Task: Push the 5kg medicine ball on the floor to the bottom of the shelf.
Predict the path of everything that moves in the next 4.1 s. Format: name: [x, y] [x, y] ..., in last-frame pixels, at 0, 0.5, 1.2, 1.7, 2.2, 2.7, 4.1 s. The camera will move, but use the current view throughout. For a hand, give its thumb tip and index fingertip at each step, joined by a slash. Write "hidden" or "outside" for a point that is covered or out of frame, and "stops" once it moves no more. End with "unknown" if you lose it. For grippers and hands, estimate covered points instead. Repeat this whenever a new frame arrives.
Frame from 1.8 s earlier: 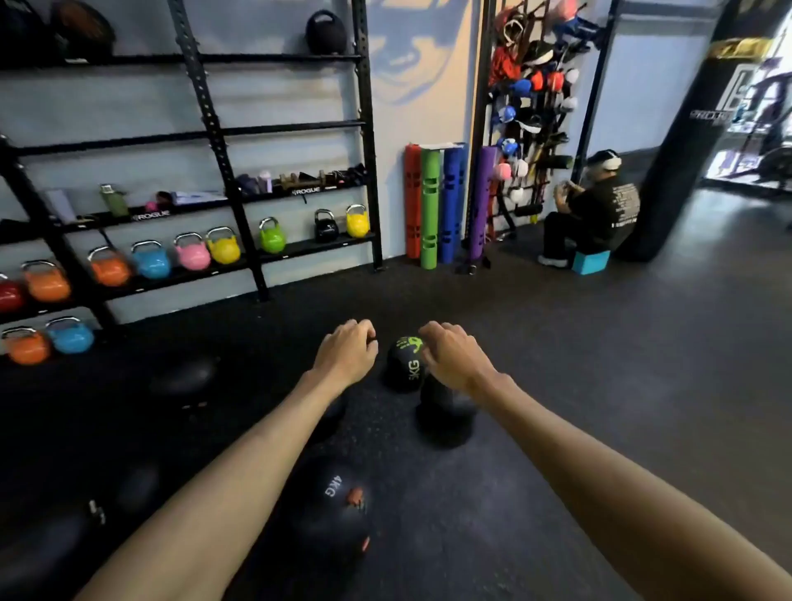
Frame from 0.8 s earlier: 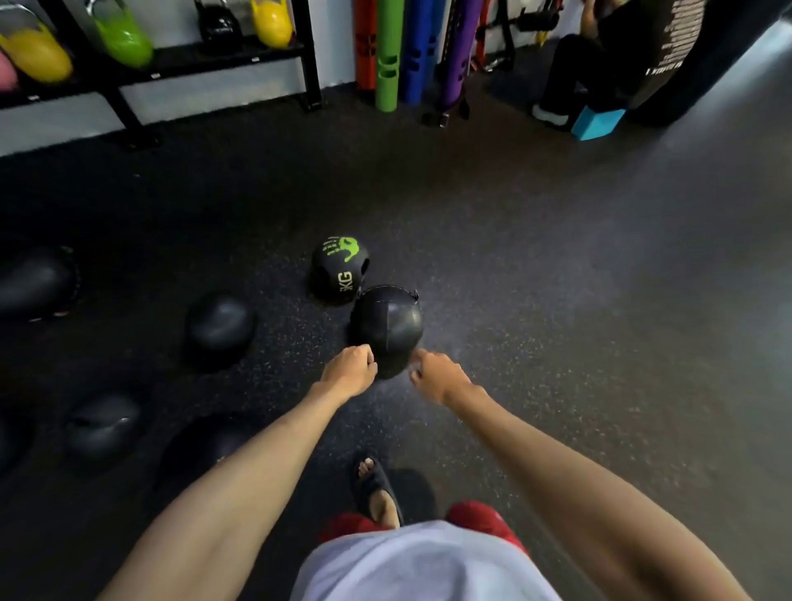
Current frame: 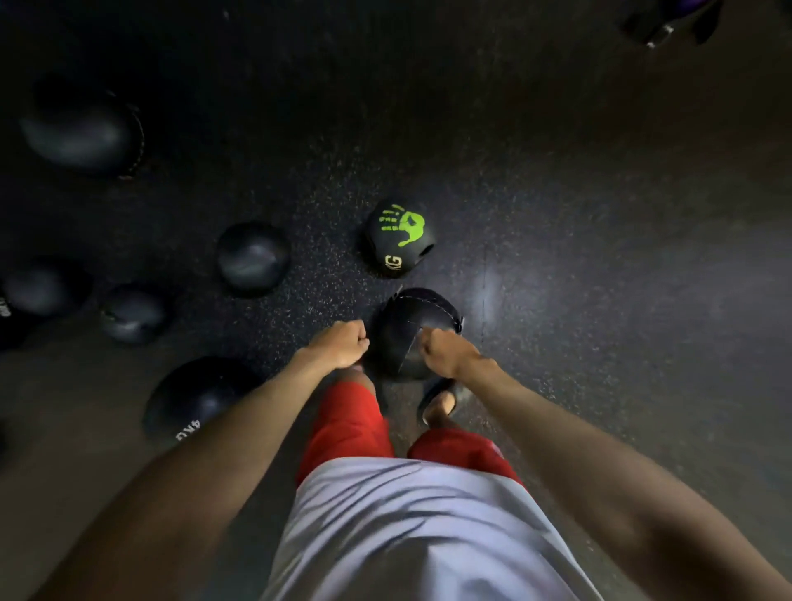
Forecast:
black 5kg medicine ball with green handprint: [400, 235] [400, 235] [400, 230] [400, 194] [412, 159] [402, 127] [403, 38]
left hand: [364, 339]/[362, 341] [367, 248]/[364, 253] [385, 226]/[365, 231] [402, 184]/[385, 171] [399, 138]/[385, 133] [396, 113]/[380, 104] [407, 18]/[388, 15]
right hand: [424, 344]/[427, 348] [420, 261]/[424, 263] [396, 240]/[416, 213] [408, 160]/[420, 159] [414, 159]/[431, 138] [409, 102]/[421, 95] [415, 15]/[425, 19]

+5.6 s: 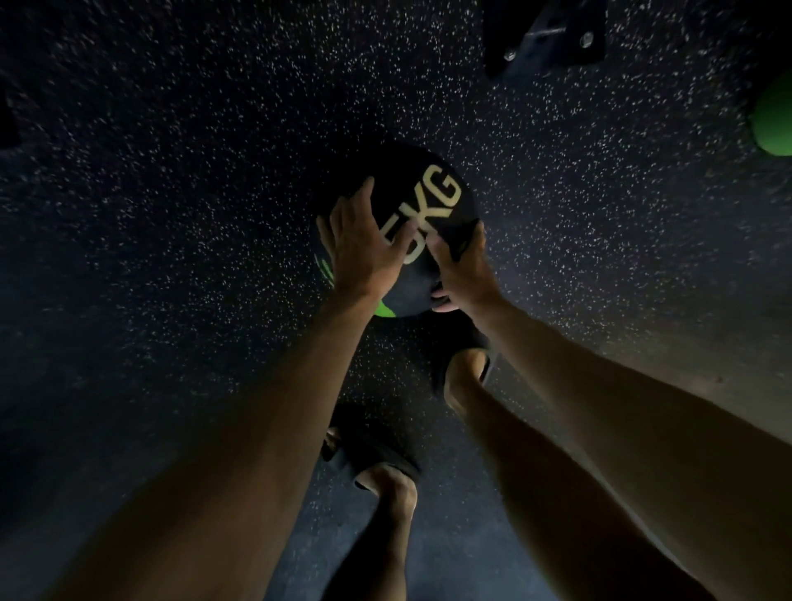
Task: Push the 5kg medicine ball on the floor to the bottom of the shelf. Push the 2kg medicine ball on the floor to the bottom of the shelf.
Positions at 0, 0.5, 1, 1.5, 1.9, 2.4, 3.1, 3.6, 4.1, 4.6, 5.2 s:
black 5kg medicine ball with green handprint: [398, 230] [437, 194] [478, 158] [506, 128] [492, 153] [476, 187] [476, 187] [476, 187] [476, 187] hidden hidden
left hand: [416, 220]/[369, 182] [445, 170]/[401, 134] [477, 177]/[432, 130] [482, 159]/[457, 101] [460, 198]/[418, 150] [424, 220]/[392, 182] unknown
right hand: [423, 231]/[467, 220] [471, 193]/[512, 176] [530, 155]/[564, 150] [520, 175]/[564, 128] [505, 196]/[554, 152] [503, 223]/[538, 177] unknown

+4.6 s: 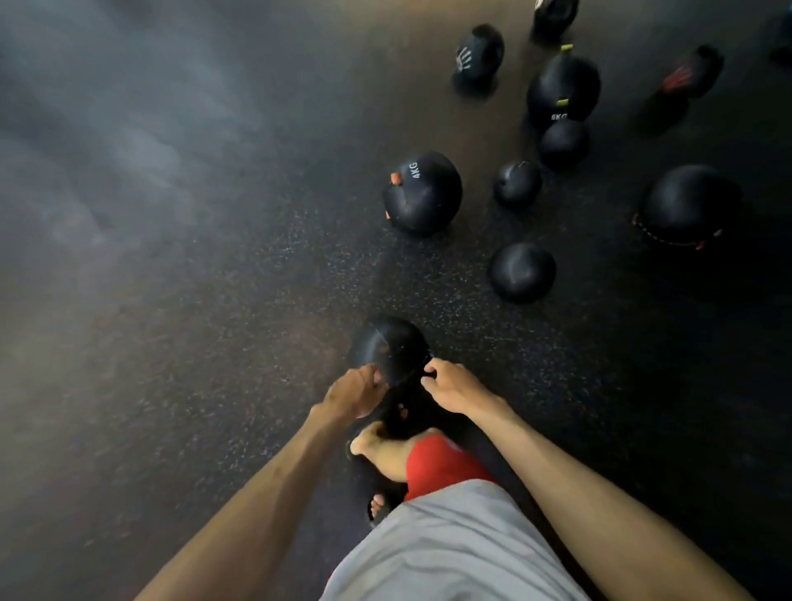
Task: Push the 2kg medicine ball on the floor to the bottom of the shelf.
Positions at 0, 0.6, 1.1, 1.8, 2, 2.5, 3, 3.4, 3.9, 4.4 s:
large black 2kg medicine ball with purple tag: [390, 352] [390, 352] [390, 352] [416, 373] [432, 384] [460, 405] [491, 426] [515, 438] [551, 473] [589, 497]
left hand: [384, 383]/[379, 382] [363, 283]/[354, 306] [373, 291]/[375, 294] [384, 335]/[410, 337] [407, 358]/[438, 357] [471, 395]/[492, 386] [494, 404]/[524, 410] [541, 424]/[556, 419] [577, 477]/[601, 462] [650, 510]/[651, 494]
right hand: [425, 377]/[429, 370] [393, 312]/[395, 319] [373, 324]/[378, 332] [423, 361]/[437, 389] [449, 385]/[456, 406] [448, 396]/[466, 424] [506, 436]/[509, 462] [519, 430]/[535, 466] [585, 496]/[590, 520] [610, 507]/[626, 549]

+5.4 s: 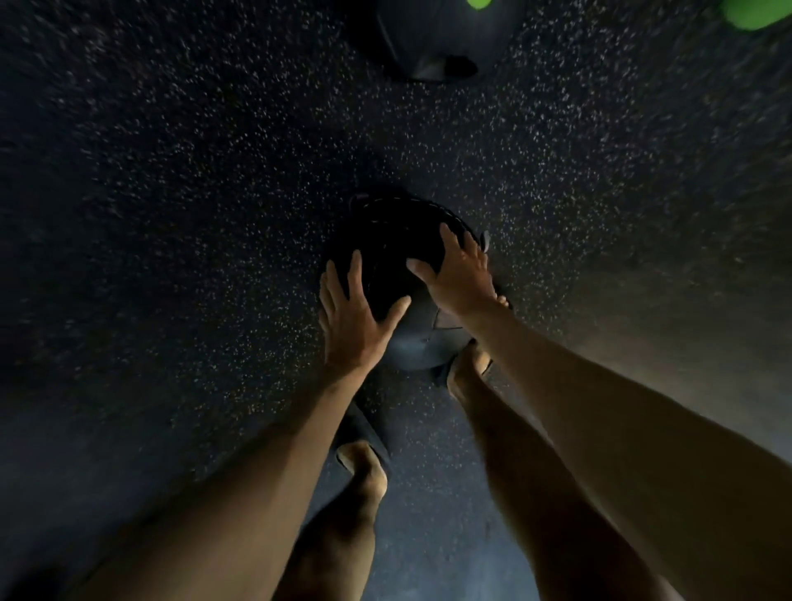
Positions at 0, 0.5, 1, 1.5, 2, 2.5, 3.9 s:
large black 2kg medicine ball with purple tag: [410, 283] [381, 235] [331, 186] [310, 130] [291, 70] [286, 19] outside
left hand: [404, 295]/[356, 256] [337, 172]/[305, 171] [277, 151]/[257, 120] [227, 45]/[203, 54] outside outside outside
right hand: [412, 258]/[446, 223] [383, 254]/[416, 184] [290, 119]/[319, 76] [290, 76]/[303, 14] [274, 32]/outside outside outside

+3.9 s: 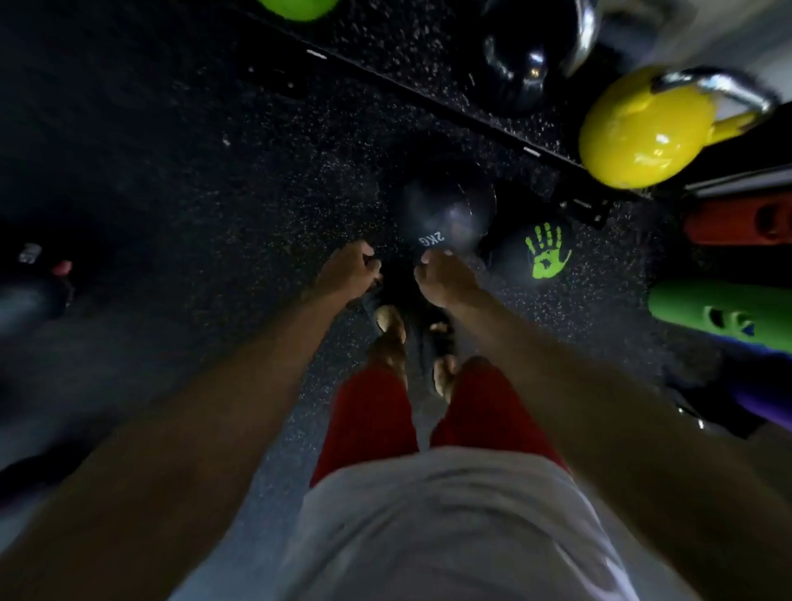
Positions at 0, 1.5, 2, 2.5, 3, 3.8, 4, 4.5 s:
small black 2kg medicine ball with red stitching: hidden [163, 494] [163, 494] [163, 494] [163, 494] [183, 461] [190, 439] [198, 412]
left hand: [372, 264]/[364, 258] outside outside outside outside/[79, 593] [140, 514]/[129, 484] [155, 480]/[138, 450] [181, 414]/[165, 395]
right hand: [414, 270]/[422, 270] outside outside outside outside/[127, 590] [159, 475]/[192, 458] [175, 452]/[199, 439] [177, 440]/[202, 419]

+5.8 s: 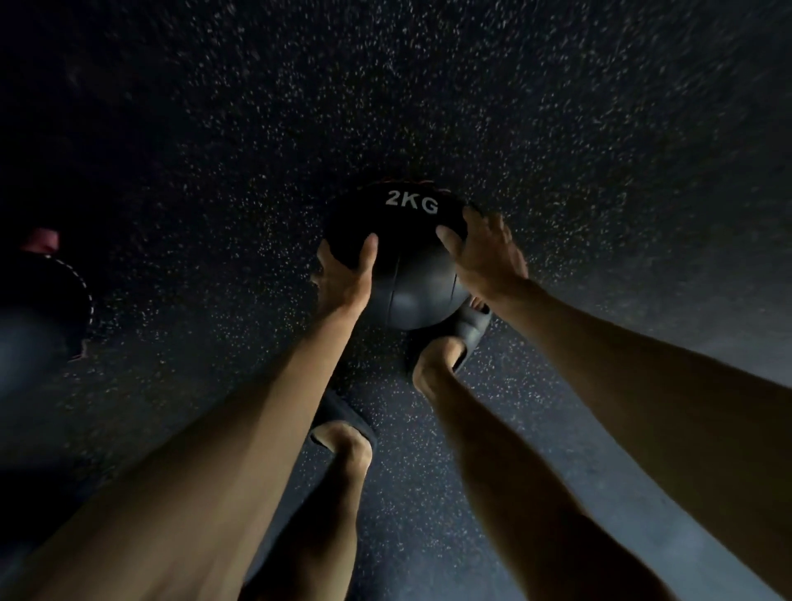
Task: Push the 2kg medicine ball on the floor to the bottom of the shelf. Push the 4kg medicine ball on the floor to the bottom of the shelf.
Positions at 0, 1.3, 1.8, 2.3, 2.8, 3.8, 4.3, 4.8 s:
small black 2kg medicine ball with red stitching: [402, 254] outside outside outside outside outside outside hidden
left hand: [372, 232]/[325, 237] outside outside outside outside unknown
right hand: [437, 234]/[465, 205] [456, 33]/outside outside outside outside unknown

